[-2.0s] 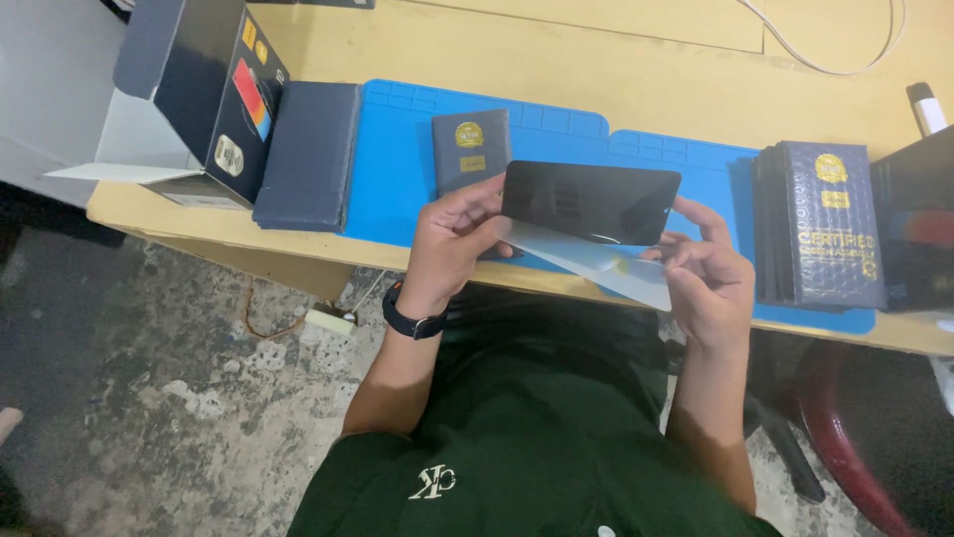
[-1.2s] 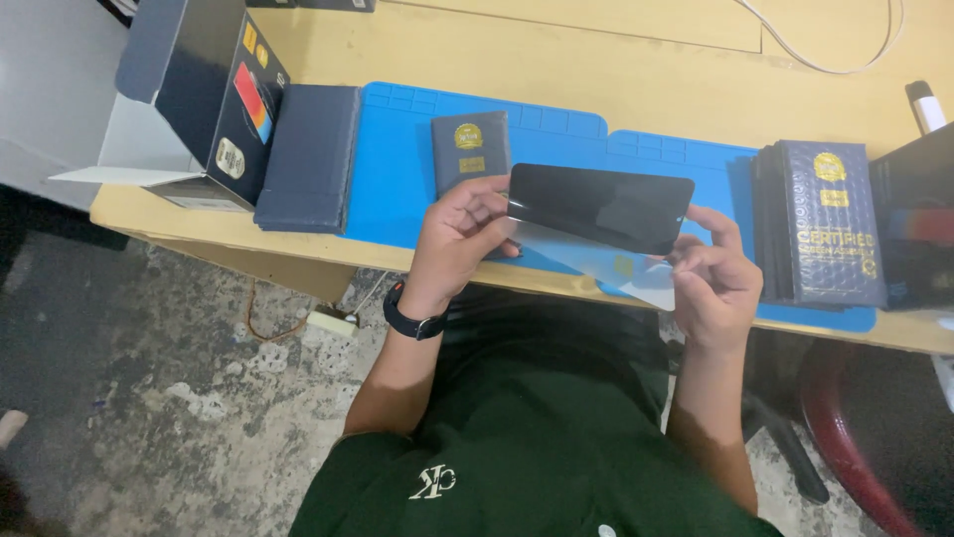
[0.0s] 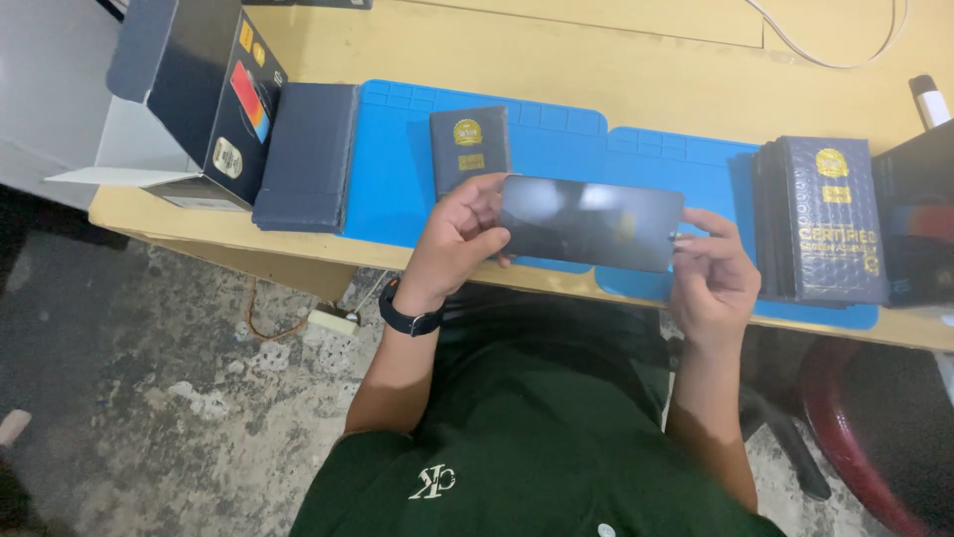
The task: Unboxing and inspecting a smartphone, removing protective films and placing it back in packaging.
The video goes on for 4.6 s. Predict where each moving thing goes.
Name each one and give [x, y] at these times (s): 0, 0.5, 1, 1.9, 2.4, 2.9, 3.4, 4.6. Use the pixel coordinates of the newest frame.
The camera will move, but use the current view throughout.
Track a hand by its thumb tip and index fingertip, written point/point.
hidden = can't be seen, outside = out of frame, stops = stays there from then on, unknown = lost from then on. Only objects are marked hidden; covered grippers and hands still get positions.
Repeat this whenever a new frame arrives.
smartphone screen assembly: [590, 222] [574, 230] [576, 234] [587, 250] [589, 250] [592, 259] [584, 207] [575, 166]
clear protective film: [590, 225] [574, 232] [576, 232] [591, 235] [595, 234] [604, 250] [584, 207] [575, 166]
left hand: [506, 233]/[509, 179] [492, 220]/[516, 196] [486, 202]/[505, 204] [499, 214]/[515, 223] [501, 213]/[518, 228] [527, 233]/[533, 255] [513, 207]/[537, 203] [515, 227]/[517, 198]
right hand: [684, 249]/[684, 253] [659, 264]/[663, 265] [673, 268]/[671, 267] [692, 245]/[693, 249] [693, 245]/[694, 251] [715, 253]/[714, 260] [705, 237]/[710, 217] [592, 242]/[586, 204]

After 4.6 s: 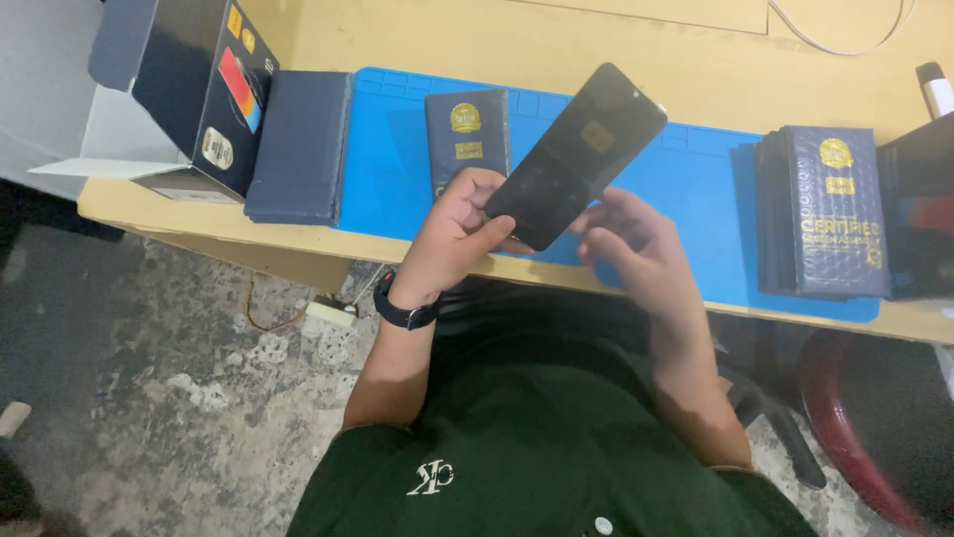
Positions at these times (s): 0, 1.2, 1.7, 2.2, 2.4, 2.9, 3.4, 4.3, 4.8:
smartphone screen assembly: [575, 157] [584, 157] [562, 168] [580, 183] [580, 183] [578, 176] [501, 142] [495, 143] [504, 152]
left hand: [514, 220]/[515, 189] [579, 245]/[579, 164] [524, 225]/[534, 163] [541, 245]/[560, 181] [535, 238]/[560, 178] [534, 245]/[563, 171] [504, 232]/[502, 148] [517, 238]/[498, 146] [519, 260]/[503, 161]
right hand: [592, 234]/[586, 196] [556, 250]/[591, 173] [585, 229]/[583, 188] [581, 220]/[585, 218] [577, 229]/[579, 229] [562, 261]/[568, 249] [546, 315]/[535, 310] [566, 272]/[543, 210] [539, 284]/[513, 259]

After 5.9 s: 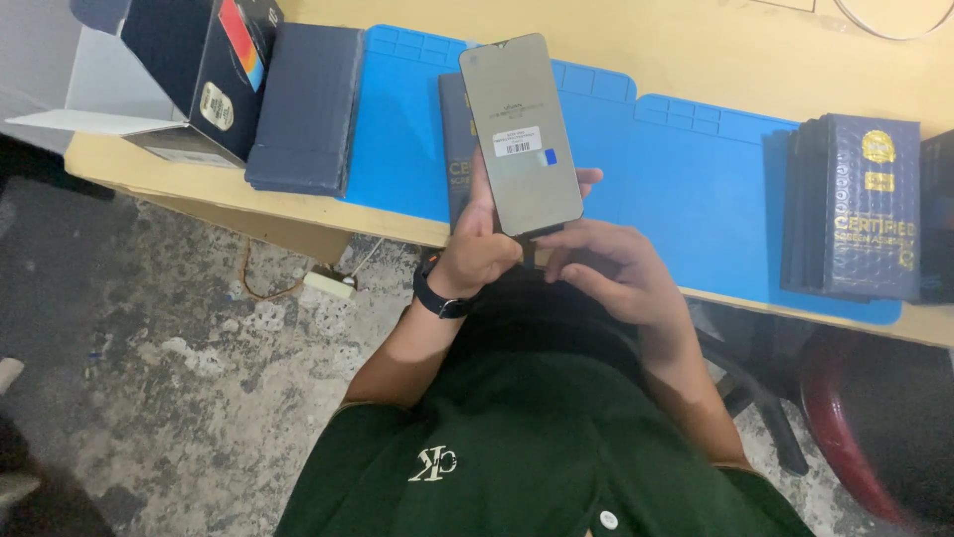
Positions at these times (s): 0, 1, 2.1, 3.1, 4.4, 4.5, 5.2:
smartphone screen assembly: [522, 136] [505, 126] [577, 153] [559, 144] [571, 143] [573, 148] [593, 185]
left hand: [536, 246]/[500, 111] [525, 219]/[490, 107] [570, 240]/[562, 143] [567, 233]/[550, 126] [581, 233]/[581, 157] [580, 236]/[583, 145] [575, 262]/[585, 165]
right hand: [567, 271]/[543, 248] [641, 298]/[591, 281] [581, 268]/[580, 254] [608, 274]/[623, 221] [610, 251]/[613, 228] [605, 258]/[602, 247] [596, 273]/[595, 277]

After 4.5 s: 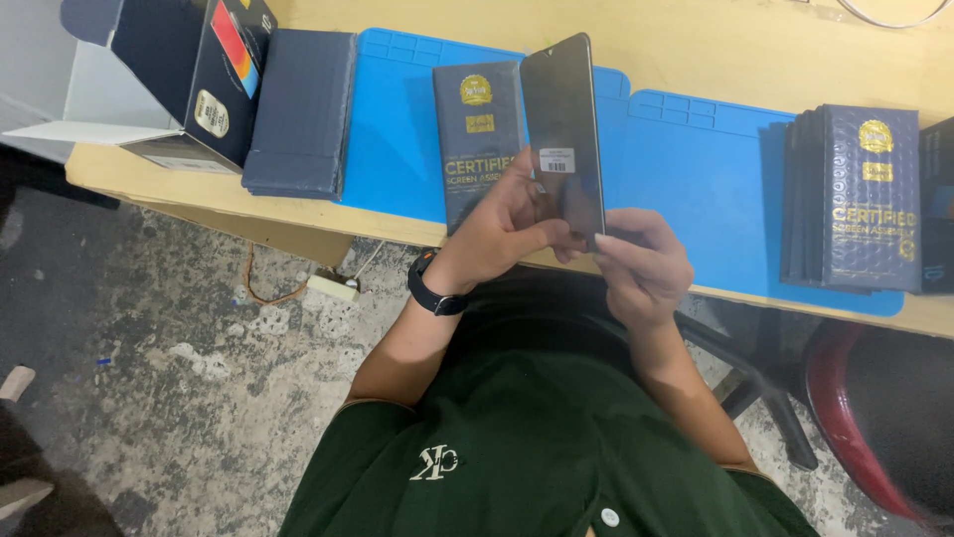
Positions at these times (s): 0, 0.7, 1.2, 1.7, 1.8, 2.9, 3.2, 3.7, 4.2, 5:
smartphone screen assembly: [563, 143] [584, 180] [610, 230] [615, 226] [615, 221] [632, 180] [631, 184] [617, 197] [630, 214] [620, 259]
left hand: [573, 232]/[573, 141] [569, 258]/[577, 160] [582, 278]/[608, 183] [585, 275]/[612, 187] [583, 270]/[607, 180] [611, 270]/[644, 241] [613, 269]/[653, 254] [625, 303]/[649, 307] [645, 290]/[669, 288] [641, 280]/[657, 256]
right hand: [599, 253]/[595, 242] [588, 268]/[587, 272] [651, 242]/[638, 247] [674, 234]/[629, 176] [683, 219]/[647, 165] [626, 185]/[629, 123] [624, 195]/[617, 129] [611, 211]/[606, 136] [618, 232]/[621, 147] [622, 287]/[611, 186]

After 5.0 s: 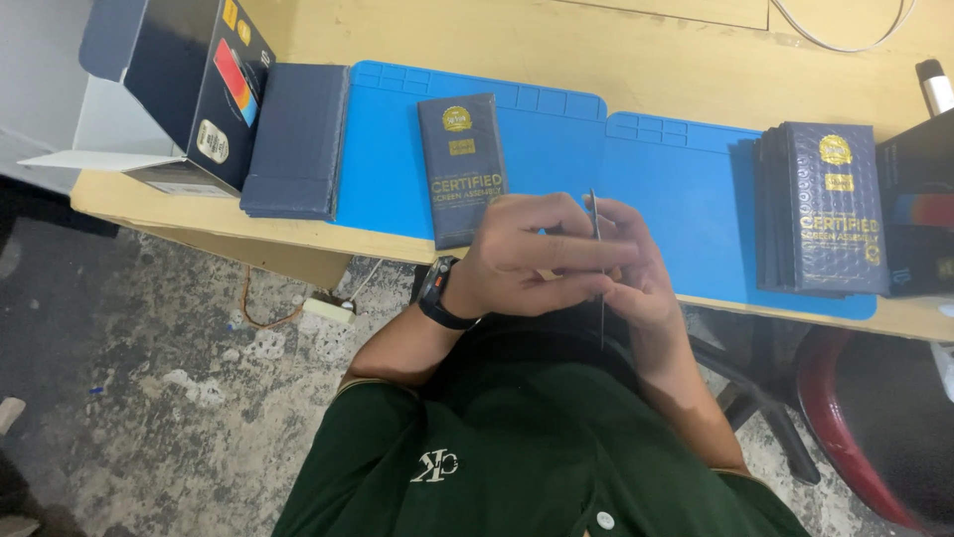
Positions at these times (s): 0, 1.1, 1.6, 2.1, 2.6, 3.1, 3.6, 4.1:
smartphone screen assembly: [599, 265] [621, 194] [596, 195] [590, 182] [580, 185] [587, 195] [589, 191] [574, 176]
left hand: [616, 282]/[628, 259] [580, 261]/[598, 233] [585, 285]/[589, 180] [573, 265]/[574, 171] [570, 265]/[562, 171] [574, 266]/[574, 185] [576, 248]/[586, 184] [560, 230]/[567, 168]
right hand: [605, 294]/[591, 199] [612, 215]/[652, 150] [604, 210]/[640, 146] [586, 213]/[622, 205] [576, 215]/[593, 214] [590, 234]/[600, 230] [569, 255]/[581, 251] [564, 229]/[643, 147]

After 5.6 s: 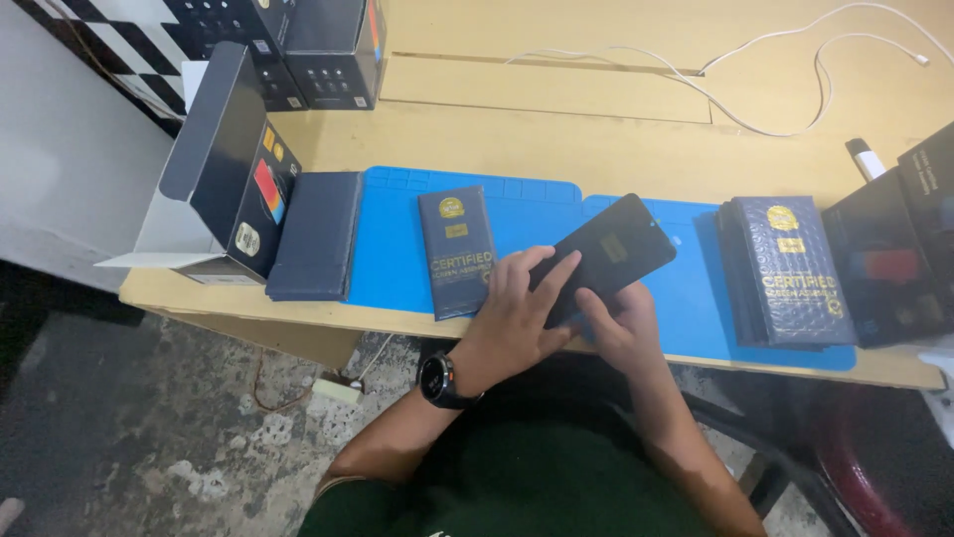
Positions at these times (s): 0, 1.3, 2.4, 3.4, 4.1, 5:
smartphone screen assembly: [599, 260] [686, 266] [683, 265] [668, 248] [662, 254] [626, 281]
navy bubble pouch with gold print: [459, 252] [503, 269] [504, 269] [511, 276] [516, 281] [507, 278]
left hand: [583, 325]/[580, 255] [393, 231]/[416, 235] [541, 303]/[578, 289] [580, 308]/[576, 313] [556, 313]/[548, 249] [557, 319]/[546, 247]
right hand: [584, 290]/[577, 288] [667, 276]/[663, 282] [667, 287]/[661, 266] [646, 270]/[639, 250] [643, 286]/[645, 257] [612, 308]/[630, 283]

